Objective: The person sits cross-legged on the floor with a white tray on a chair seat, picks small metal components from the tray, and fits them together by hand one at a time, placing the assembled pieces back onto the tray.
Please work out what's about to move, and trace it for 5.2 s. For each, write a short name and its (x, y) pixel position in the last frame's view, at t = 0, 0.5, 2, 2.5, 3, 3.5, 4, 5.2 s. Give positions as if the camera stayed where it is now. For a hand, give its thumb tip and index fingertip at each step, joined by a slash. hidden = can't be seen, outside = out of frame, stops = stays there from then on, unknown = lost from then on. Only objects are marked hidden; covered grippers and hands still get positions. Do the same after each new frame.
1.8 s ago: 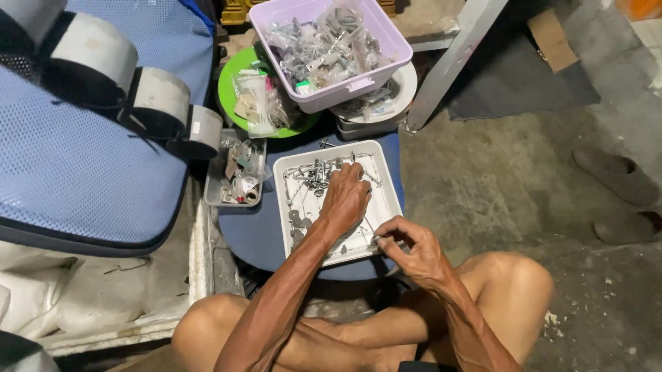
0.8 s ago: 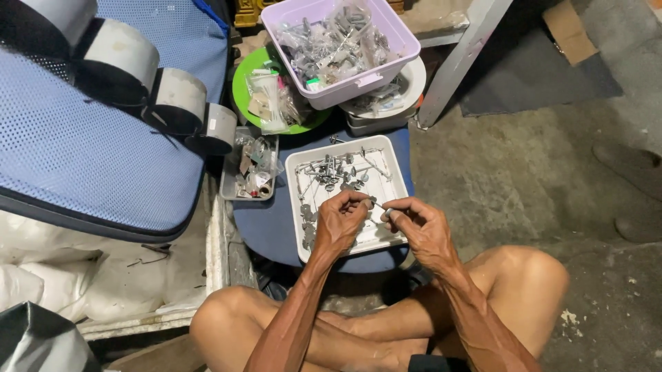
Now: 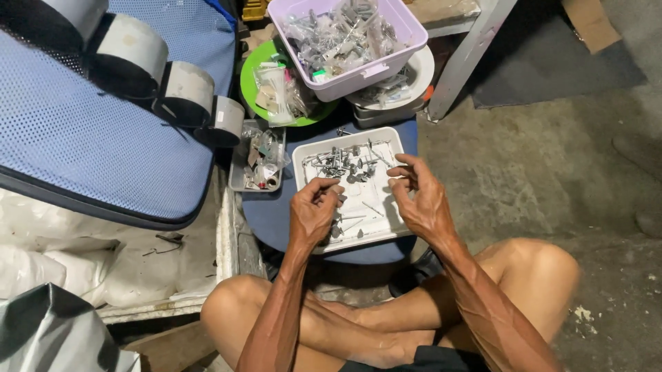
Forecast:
metal roofing nail: hidden hidden (355, 197) (356, 188) (346, 199) (383, 175) hidden hidden
dark round washer: hidden hidden (330, 202) (347, 200) (343, 199) (382, 175) hidden hidden
metal roofing nail: hidden hidden hidden hidden hidden hidden (351, 225) (378, 189)
left hand: (334, 192)/(339, 184) (315, 194)/(320, 189) (330, 202)/(331, 197) (346, 203)/(346, 200) (343, 199)/(345, 194) (320, 189)/(324, 184) (340, 191)/(346, 187) (365, 200)/(367, 197)
right hand: (395, 183)/(397, 158) (345, 205)/(341, 202) (357, 198)/(361, 189) (354, 193)/(352, 179) (350, 203)/(342, 195) (380, 179)/(378, 168) (356, 226)/(355, 222) (381, 188)/(386, 176)

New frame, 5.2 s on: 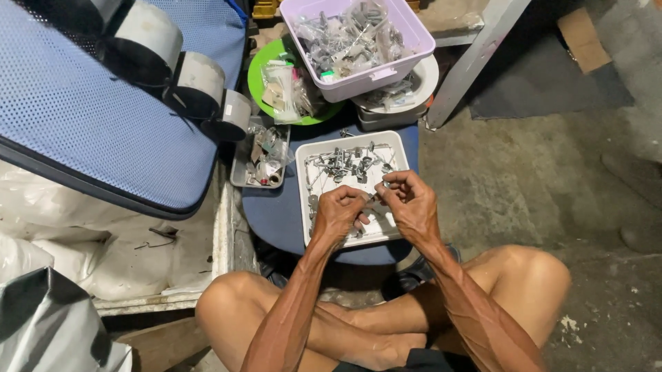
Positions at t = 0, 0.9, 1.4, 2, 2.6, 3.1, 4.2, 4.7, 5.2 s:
metal roofing nail: hidden hidden hidden hidden hidden (353, 193) (372, 201) (358, 203) (364, 210)
left hand: (366, 201)/(368, 198) (321, 199)/(326, 194) (320, 212)/(326, 206) (323, 189)/(322, 189) (324, 183)/(320, 182) (327, 185)/(326, 187) (339, 183)/(340, 180) (347, 204)/(350, 197) (361, 211)/(357, 207)
right hand: (382, 189)/(387, 178) (374, 186)/(373, 183) (356, 214)/(349, 210) (379, 214)/(379, 207) (373, 204)/(377, 197) (355, 197)/(353, 178) (386, 200)/(383, 192) (368, 202)/(361, 197) (372, 213)/(368, 214)

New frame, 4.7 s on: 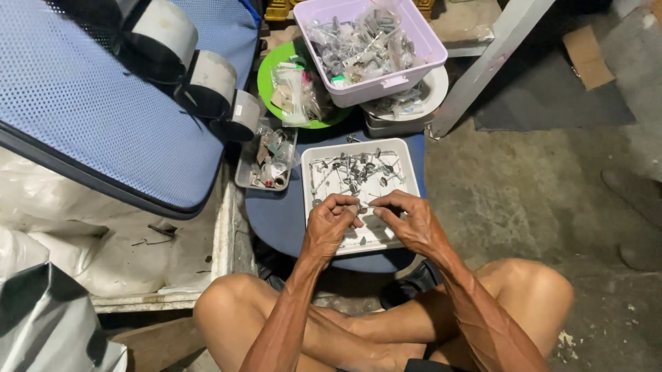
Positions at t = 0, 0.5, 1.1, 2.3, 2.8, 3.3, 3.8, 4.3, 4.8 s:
metal roofing nail: (366, 209) (371, 217) (373, 220) (380, 219) (376, 216) hidden hidden hidden hidden
left hand: (355, 210)/(358, 203) (369, 217)/(365, 213) (361, 212)/(355, 215) (371, 222)/(374, 221) (375, 227)/(376, 214) (355, 197)/(357, 192) (379, 225)/(381, 217) (376, 221)/(372, 207) (376, 216)/(373, 216)
right hand: (377, 209)/(369, 203) (379, 219)/(375, 220) (379, 224)/(375, 216) (388, 221)/(385, 210) (382, 220)/(376, 209) (398, 206)/(394, 192) (388, 207)/(378, 201) (391, 211)/(389, 214) (379, 224)/(371, 210)

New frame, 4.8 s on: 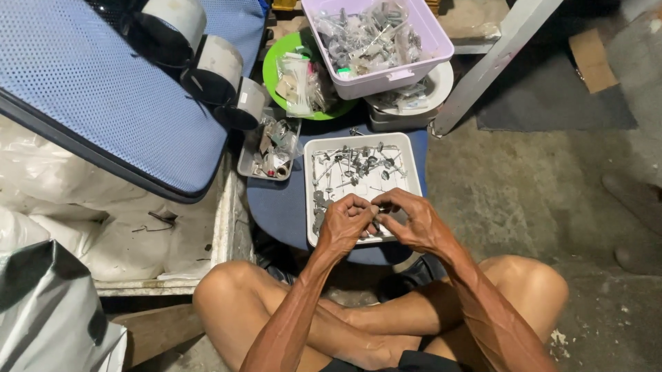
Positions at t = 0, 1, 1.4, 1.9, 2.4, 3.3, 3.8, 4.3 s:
metal roofing nail: hidden hidden hidden hidden hidden (391, 205) (380, 216) (376, 211)
left hand: (377, 208)/(374, 209) (372, 208)/(374, 206) (374, 218)/(377, 215) (382, 221)/(379, 214) (373, 220)/(370, 204) (376, 217)/(378, 217) (365, 222)/(369, 222) (361, 216)/(362, 218)
right hand: (380, 216)/(372, 203) (393, 201)/(387, 193) (385, 216)/(381, 207) (391, 213)/(390, 208) (397, 194)/(395, 192) (398, 204)/(392, 193) (389, 221)/(384, 213) (389, 212)/(382, 205)

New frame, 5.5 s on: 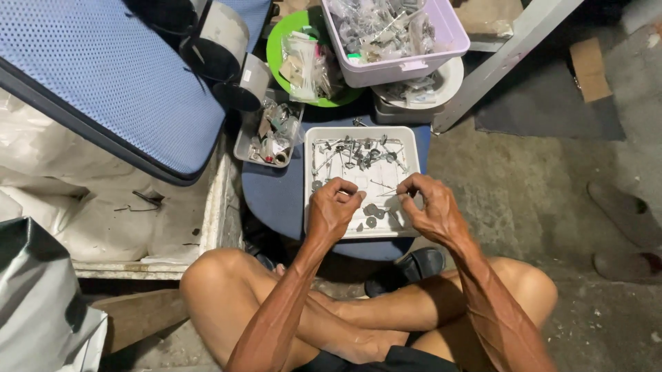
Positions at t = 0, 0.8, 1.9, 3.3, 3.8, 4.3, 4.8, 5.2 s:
metal roofing nail: (394, 193) (398, 169) hidden hidden hidden hidden hidden hidden
metal roofing nail: hidden hidden (383, 209) (386, 192) (382, 199) hidden hidden hidden
metal roofing nail: hidden hidden hidden hidden hidden hidden (369, 168) (381, 194)
left hand: (364, 196)/(357, 194) (352, 206)/(356, 195) (384, 207)/(382, 204) (376, 195)/(373, 188) (379, 198)/(377, 196) (343, 193)/(343, 191) (350, 204)/(351, 205) (368, 198)/(373, 193)
right hand: (403, 199)/(399, 194) (400, 174)/(396, 165) (386, 209)/(382, 202) (397, 187)/(394, 182) (386, 210)/(381, 184) (390, 198)/(385, 192) (364, 177)/(368, 176) (386, 194)/(383, 193)

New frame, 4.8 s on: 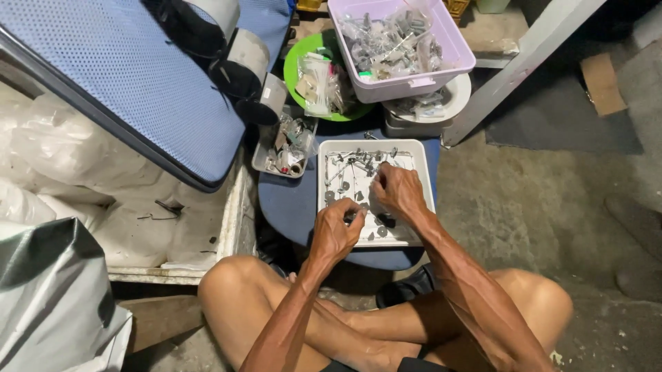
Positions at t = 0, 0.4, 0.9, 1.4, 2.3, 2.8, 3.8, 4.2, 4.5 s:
metal roofing nail: (380, 178) (392, 202) (384, 210) hidden hidden hidden hidden hidden hidden
metal roofing nail: hidden hidden hidden hidden (378, 180) (376, 199) (376, 200) (360, 210) (356, 204)
left hand: (361, 211)/(363, 213) (379, 205)/(384, 201) (379, 212)/(384, 211) (373, 210)/(377, 203) (361, 209)/(366, 209) (368, 211)/(365, 199) (374, 205)/(371, 199) (373, 211)/(366, 210) (367, 209)/(360, 199)
right hand: (376, 187)/(379, 186) (397, 202)/(393, 201) (388, 210)/(389, 211) (399, 199)/(401, 205) (378, 189)/(384, 182) (382, 198)/(384, 198) (382, 213)/(374, 196) (392, 208)/(391, 198) (395, 187)/(386, 172)

